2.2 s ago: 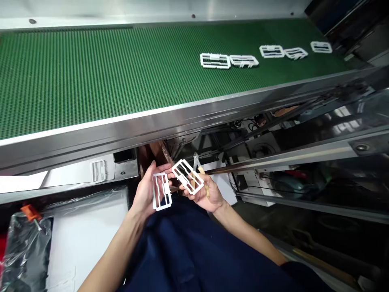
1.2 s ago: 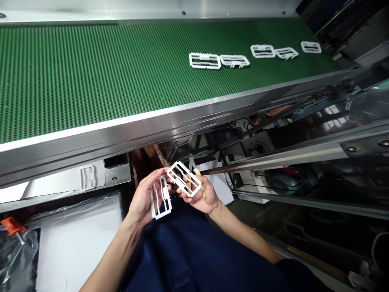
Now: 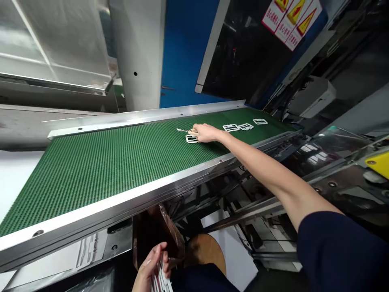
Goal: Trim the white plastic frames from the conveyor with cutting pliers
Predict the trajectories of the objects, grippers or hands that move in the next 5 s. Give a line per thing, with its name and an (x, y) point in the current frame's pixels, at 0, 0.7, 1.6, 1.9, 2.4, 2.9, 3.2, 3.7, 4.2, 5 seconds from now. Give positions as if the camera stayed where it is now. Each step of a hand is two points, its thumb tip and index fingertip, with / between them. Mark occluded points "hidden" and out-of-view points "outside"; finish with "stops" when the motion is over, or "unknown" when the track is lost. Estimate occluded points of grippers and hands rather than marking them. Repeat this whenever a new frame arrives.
cutting pliers with beige handles: (189, 131) (191, 218) (190, 219) (190, 221) (190, 223) (189, 261) (201, 263) (201, 268) (200, 261) (196, 248)
stack of white plastic frames: (160, 281) (147, 291) (162, 277) (163, 275) (162, 278) (155, 280) (162, 278) (164, 280) outside (161, 289)
white plastic frame: (193, 139) (189, 250) (192, 252) (192, 255) (190, 255) outside outside outside outside (167, 284)
left hand: (165, 246)/(165, 243) (165, 249)/(169, 243) (178, 250)/(173, 261) (173, 247)/(171, 256) (174, 252)/(172, 260) (173, 272)/(173, 283) (178, 268)/(175, 283) (181, 270)/(177, 285) (182, 266)/(181, 279) (162, 257)/(177, 257)
right hand: (200, 139)/(195, 134) (189, 244)/(191, 234) (192, 241)/(190, 231) (192, 244)/(191, 233) (190, 245)/(190, 234) (190, 281)/(186, 268) (210, 265)/(203, 257) (215, 267)/(210, 259) (215, 258)/(217, 258) (199, 255)/(196, 243)

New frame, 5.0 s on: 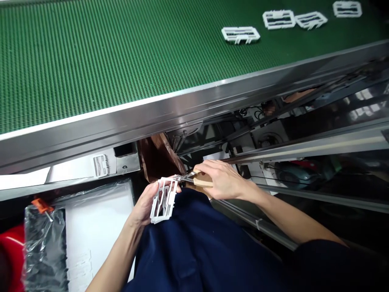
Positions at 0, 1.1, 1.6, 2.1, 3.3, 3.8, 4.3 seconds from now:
cutting pliers with beige handles: (196, 178) (186, 170) (187, 171) (187, 174) (235, 7) (198, 168) (211, 151)
stack of white plastic frames: (160, 203) (157, 196) (156, 193) (155, 193) hidden (147, 208) (160, 206)
white plastic frame: (166, 199) (164, 180) (167, 180) (166, 182) hidden hidden hidden
white plastic frame: (241, 34) (241, 34) (241, 34) (241, 34) (231, 29) (177, 170) (176, 167)
left hand: (159, 182)/(176, 182) (152, 170)/(161, 160) (159, 170)/(161, 170) (147, 164)/(161, 163) unknown
right hand: (198, 184)/(196, 175) (177, 185)/(182, 181) (177, 188)/(183, 182) (176, 189)/(183, 184) (247, 34)/(247, 14) (196, 183)/(184, 159) (195, 169)/(200, 162)

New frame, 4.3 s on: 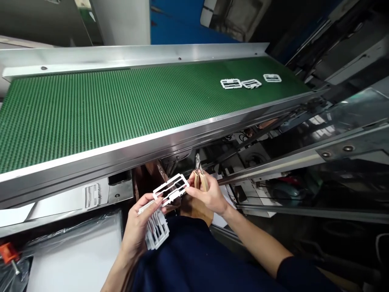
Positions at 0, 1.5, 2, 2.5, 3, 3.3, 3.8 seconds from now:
cutting pliers with beige handles: (199, 173) (172, 208) (172, 208) (179, 199) (189, 206) stops
stack of white plastic frames: (156, 229) (153, 221) (153, 223) (153, 224) (151, 221) stops
white plastic frame: (171, 190) (164, 219) (166, 222) (166, 221) (164, 217) stops
left hand: (164, 201)/(162, 199) (172, 224)/(166, 212) (174, 228)/(167, 217) (174, 229)/(167, 213) (172, 224)/(165, 208) stops
right hand: (187, 189)/(191, 183) (175, 215)/(171, 207) (176, 213)/(171, 208) (182, 205)/(178, 198) (195, 210)/(189, 201) (194, 209)/(190, 200) (194, 205)/(195, 204)

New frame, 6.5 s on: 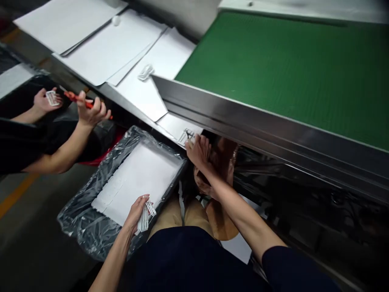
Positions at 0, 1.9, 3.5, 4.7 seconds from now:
stack of white plastic frames: (145, 217) hidden outside hidden

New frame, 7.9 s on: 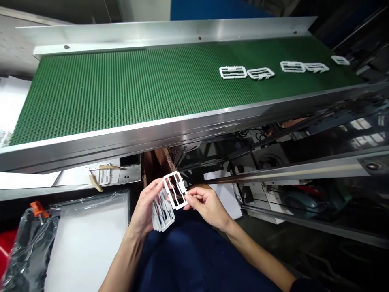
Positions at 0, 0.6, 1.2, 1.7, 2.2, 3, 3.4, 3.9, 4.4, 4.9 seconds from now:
cutting pliers with beige handles: (98, 176) (98, 176) (89, 180) (91, 184) (117, 224) (115, 224) (117, 236) (119, 239) (122, 234) (89, 236)
stack of white plastic frames: (162, 211) (140, 232) outside outside outside outside outside outside outside outside
white plastic frame: (176, 191) (143, 217) (71, 281) (74, 279) (85, 277) (92, 281) outside outside outside (93, 280)
left hand: (166, 183)/(170, 181) (132, 202)/(150, 195) (40, 287)/(71, 253) (47, 278)/(78, 247) (55, 276)/(88, 244) (59, 284)/(95, 248) outside/(98, 260) outside/(100, 268) outside/(104, 265) (77, 267)/(99, 251)
right hand: (186, 198)/(185, 201) (166, 193)/(166, 200) (91, 193)/(92, 172) (88, 186)/(94, 189) (113, 212)/(110, 233) (114, 242)/(113, 222) (120, 257)/(114, 230) (126, 256)/(117, 232) (123, 245)/(122, 229) (85, 262)/(93, 240)

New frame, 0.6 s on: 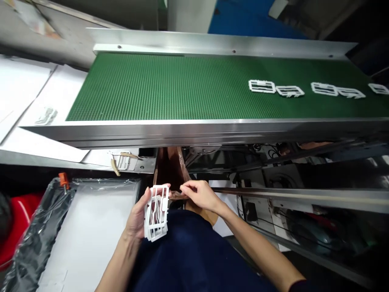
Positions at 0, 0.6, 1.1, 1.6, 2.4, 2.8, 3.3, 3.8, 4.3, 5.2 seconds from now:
cutting pliers with beige handles: (119, 161) (110, 163) (113, 166) (132, 208) (133, 207) (134, 218) (136, 221) (138, 217) (112, 211) (124, 216)
stack of white plastic frames: (155, 219) (89, 265) (95, 260) (101, 262) (108, 273) (103, 287) (100, 290) (101, 284) (106, 268) (125, 249)
white plastic frame: (159, 205) (90, 247) (93, 247) (102, 247) (108, 253) (106, 267) (106, 273) (106, 269) (111, 251) hidden
left hand: (153, 190)/(167, 187) (68, 245)/(92, 223) (72, 240)/(98, 219) (80, 239)/(108, 219) (84, 246)/(113, 224) (84, 261)/(116, 235) (87, 268)/(117, 242) (89, 263)/(120, 240) (99, 236)/(117, 227) (128, 233)/(132, 218)
right hand: (181, 189)/(180, 195) (111, 175)/(115, 157) (112, 167)/(115, 172) (132, 195)/(126, 214) (133, 222)/(132, 204) (137, 236)/(133, 211) (142, 236)/(135, 214) (141, 226)/(140, 212) (109, 233)/(115, 215) (122, 236)/(126, 223)

